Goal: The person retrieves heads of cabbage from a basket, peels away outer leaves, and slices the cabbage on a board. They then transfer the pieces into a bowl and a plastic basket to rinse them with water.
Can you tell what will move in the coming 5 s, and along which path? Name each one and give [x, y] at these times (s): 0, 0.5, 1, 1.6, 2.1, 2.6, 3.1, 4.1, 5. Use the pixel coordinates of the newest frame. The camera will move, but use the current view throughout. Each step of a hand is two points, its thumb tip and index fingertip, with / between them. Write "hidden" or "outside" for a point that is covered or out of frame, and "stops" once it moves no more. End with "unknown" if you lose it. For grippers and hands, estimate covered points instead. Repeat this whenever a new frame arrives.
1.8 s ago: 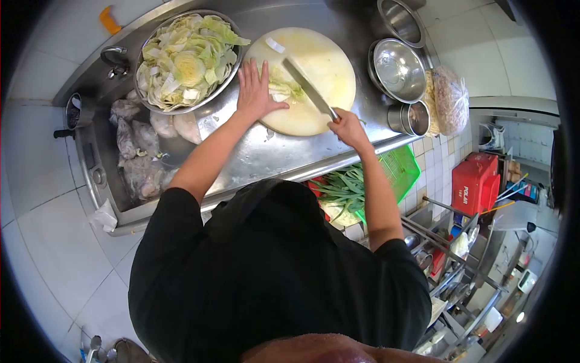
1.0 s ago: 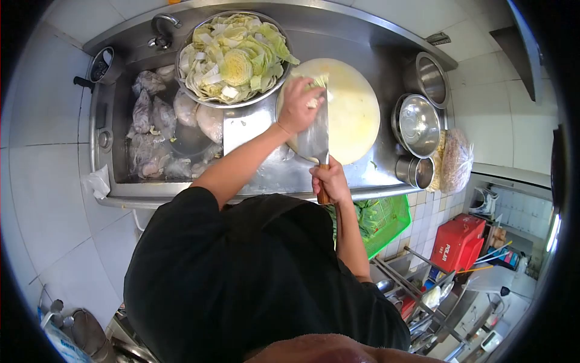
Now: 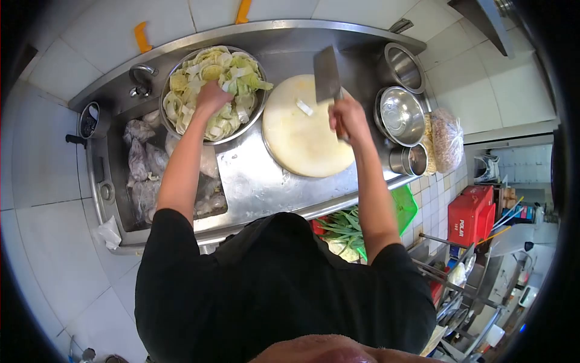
cleaver with wooden handle: [329, 82] [297, 6] [294, 7] stops
left hand: [231, 96]/[222, 85] [224, 105]/[205, 92] [220, 95]/[211, 88] [210, 93]/[207, 90] [199, 83]/[193, 85] [198, 78]/[184, 73] [198, 61]/[193, 55] [203, 87]/[197, 82] [317, 158]/[318, 150]
right hand: [333, 105]/[332, 104] outside [287, 39]/[287, 42] [253, 89]/[259, 77] [220, 77]/[226, 60] [227, 105]/[233, 77] [225, 68]/[227, 56] [254, 90]/[261, 79] [335, 325]/[332, 321]

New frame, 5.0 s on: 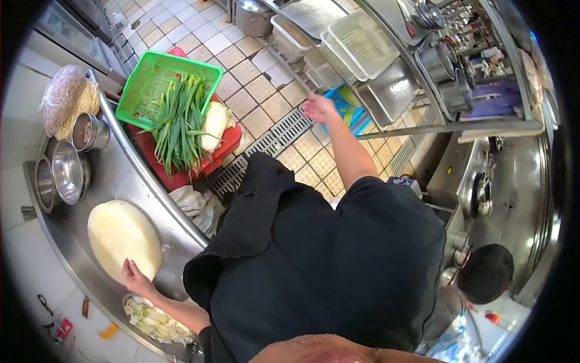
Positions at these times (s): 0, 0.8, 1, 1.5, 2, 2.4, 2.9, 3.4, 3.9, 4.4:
white plastic basket: [362, 45] [363, 42] [357, 39] [153, 122] [103, 230] [105, 261] stops
chopped cabbage leaves: [159, 321] [159, 321] [159, 321] [159, 321] [157, 322] [158, 334] [156, 322] [159, 335] [154, 323] [112, 337]
left hand: [130, 262]/[126, 260] [233, 273]/[230, 272] [236, 270]/[232, 269] [182, 293]/[179, 291] [163, 313]/[156, 317] [154, 340]/[153, 338] [171, 319]/[166, 326] [154, 347]/[152, 345] [154, 334]/[155, 330] [112, 338]/[110, 334]
right hand: [310, 93]/[307, 98] [372, 70]/[364, 69] [361, 76]/[354, 74] [233, 125]/[222, 116] [105, 203]/[101, 184] [137, 323]/[127, 320] [161, 308]/[155, 307] [150, 337]/[141, 339] [163, 330]/[147, 324] [119, 339]/[98, 327]

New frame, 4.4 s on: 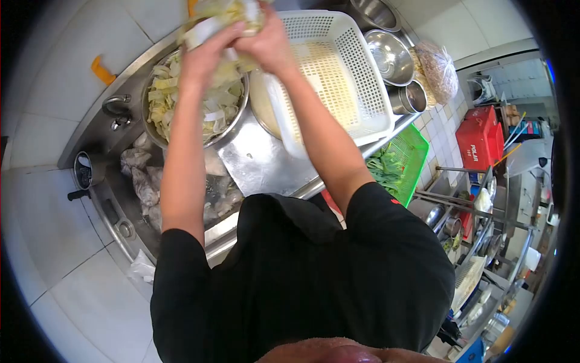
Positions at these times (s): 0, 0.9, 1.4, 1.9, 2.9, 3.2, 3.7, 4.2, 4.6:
chopped cabbage leaves: [222, 23] [315, 85] stops
left hand: [238, 30]/[235, 25] [309, 105]/[308, 92] [310, 98]/[309, 90] [209, 135]/[210, 129] [174, 257]/[166, 248] [174, 192]/[164, 178] [197, 120]/[191, 113] [174, 96]/[171, 82] [288, 43]/[280, 36]
right hand: [228, 44]/[253, 8] [329, 46]/[329, 44] [321, 44]/[322, 42] [328, 29]/[323, 30] [214, 192]/[214, 185] [204, 205]/[199, 196] [202, 124]/[203, 92] [182, 100]/[191, 73] [298, 45]/[300, 27]

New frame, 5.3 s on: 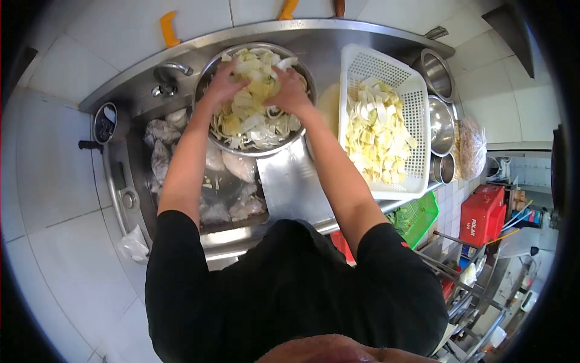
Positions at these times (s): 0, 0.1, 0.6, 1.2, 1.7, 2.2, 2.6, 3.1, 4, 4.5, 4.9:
left hand: [249, 81]/[235, 59] [256, 78]/[241, 61] [258, 73]/[252, 61] [247, 56]/[246, 38] [240, 104]/[222, 91] [255, 80]/[249, 73] [386, 69]/[376, 52] [281, 72]/[271, 61] [248, 52]/[244, 45] [400, 120]/[398, 99] [397, 149]/[396, 128]
right hand: [268, 103]/[278, 67] [258, 105]/[269, 70] [262, 84]/[270, 62] [272, 60]/[280, 44] [265, 114]/[276, 84] [247, 97]/[270, 74] [366, 82]/[376, 64] [327, 85]/[339, 68] [245, 69]/[263, 51] [394, 123]/[408, 110] [409, 149]/[417, 138]

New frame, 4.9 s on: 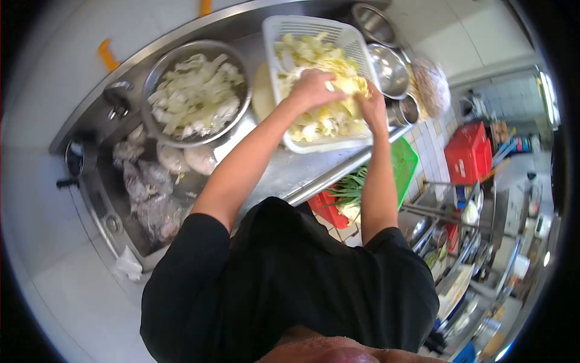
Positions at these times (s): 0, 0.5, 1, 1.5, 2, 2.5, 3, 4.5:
left hand: [339, 96]/[332, 77] [184, 81]/[175, 71] [185, 95]/[189, 95] [201, 97]/[206, 97] [215, 48]/[210, 42] [266, 62]/[261, 51] [186, 85]/[179, 77] [285, 73]/[277, 61]
right hand: [352, 93]/[359, 82] [214, 68]/[216, 55] [193, 91]/[201, 83] [207, 94]/[210, 96] [222, 40]/[223, 41] [323, 51]/[333, 45] [188, 82]/[190, 65] [342, 89]/[350, 80]

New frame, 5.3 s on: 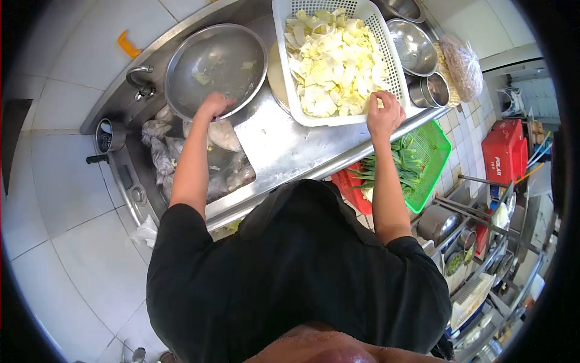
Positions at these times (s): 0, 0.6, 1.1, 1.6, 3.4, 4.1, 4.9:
white plastic basket: [337, 59] [338, 58] [338, 63] [338, 61] hidden [411, 10] [411, 10]
head of napa cabbage: [368, 192] [368, 192] [368, 192] [368, 192] [368, 192] [383, 198] [401, 238]
left hand: [234, 97]/[229, 100] [217, 56]/[214, 59] [211, 65]/[208, 74] [315, 40]/[312, 31] [324, 53]/[319, 30] [371, 125]/[376, 124] [399, 185]/[406, 181]
right hand: [374, 97]/[376, 96] [372, 104]/[374, 103] [371, 103]/[373, 103] [394, 90]/[397, 86] [441, 90]/[435, 79] [390, 195]/[386, 197] [403, 250]/[402, 242]

